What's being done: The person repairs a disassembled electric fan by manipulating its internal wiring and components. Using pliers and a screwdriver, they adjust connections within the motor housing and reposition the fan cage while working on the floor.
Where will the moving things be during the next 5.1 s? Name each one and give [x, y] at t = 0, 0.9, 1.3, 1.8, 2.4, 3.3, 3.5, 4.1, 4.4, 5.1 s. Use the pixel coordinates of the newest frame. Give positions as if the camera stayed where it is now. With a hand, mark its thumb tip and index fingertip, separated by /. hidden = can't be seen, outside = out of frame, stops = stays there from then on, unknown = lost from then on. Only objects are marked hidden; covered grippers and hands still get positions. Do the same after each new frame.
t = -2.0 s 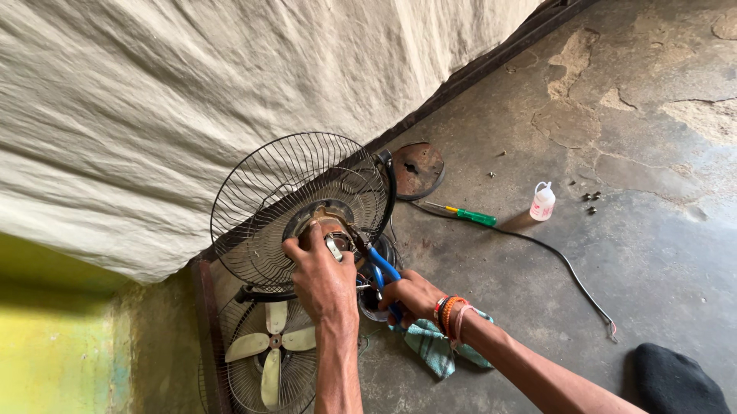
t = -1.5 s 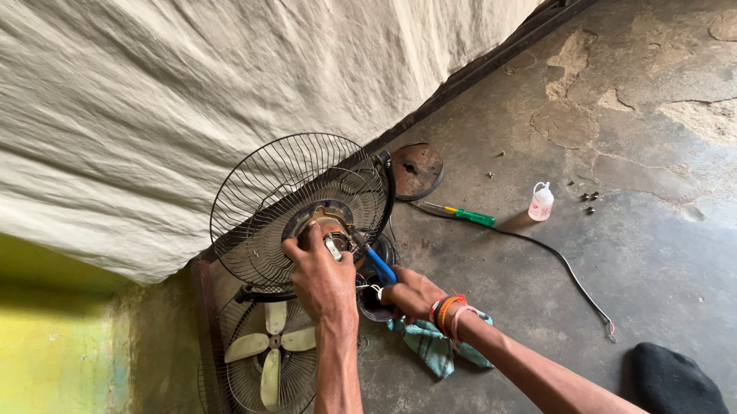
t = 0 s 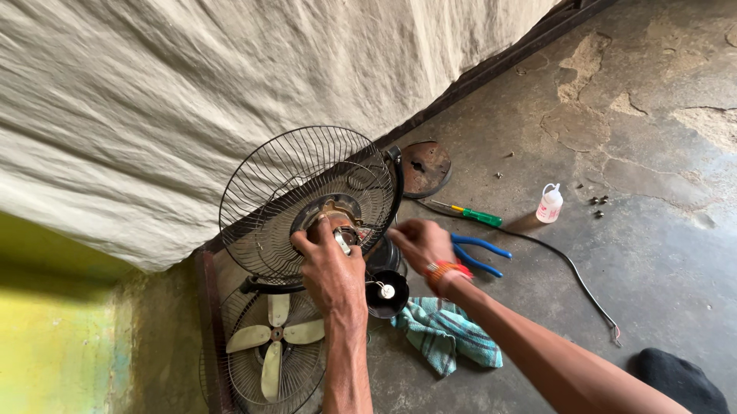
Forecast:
right hand: [392, 232]/[397, 232] [361, 220]/[362, 227] stops

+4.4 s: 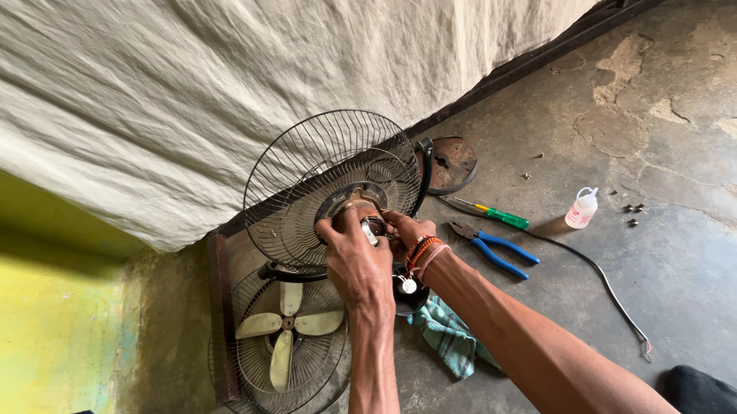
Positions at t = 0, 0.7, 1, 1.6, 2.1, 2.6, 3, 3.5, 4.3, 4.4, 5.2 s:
right hand: [387, 211]/[385, 221] [385, 209]/[388, 221] [391, 210]/[387, 220] [400, 214]/[386, 218] [407, 211]/[386, 220] [414, 207]/[390, 214] [418, 210]/[387, 219] [420, 211]/[388, 218] [422, 201]/[389, 211] stops

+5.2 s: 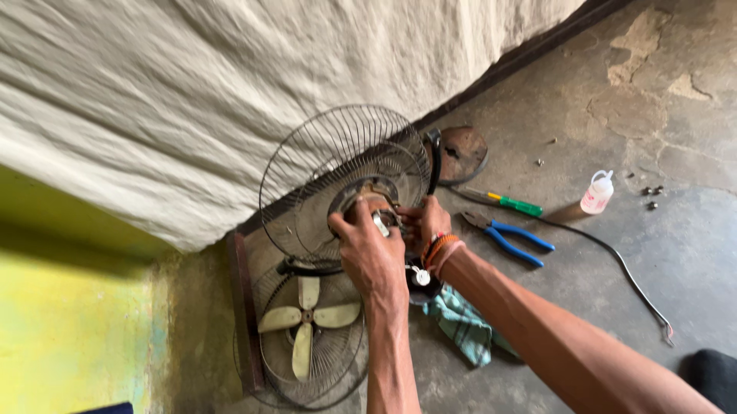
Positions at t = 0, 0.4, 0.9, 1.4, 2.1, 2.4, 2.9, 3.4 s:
right hand: [429, 201]/[401, 212] [427, 204]/[401, 215] [434, 206]/[404, 215] [431, 208]/[403, 216] [433, 206]/[403, 214] [432, 207]/[404, 213] [436, 208]/[409, 210] [405, 211]/[404, 218]

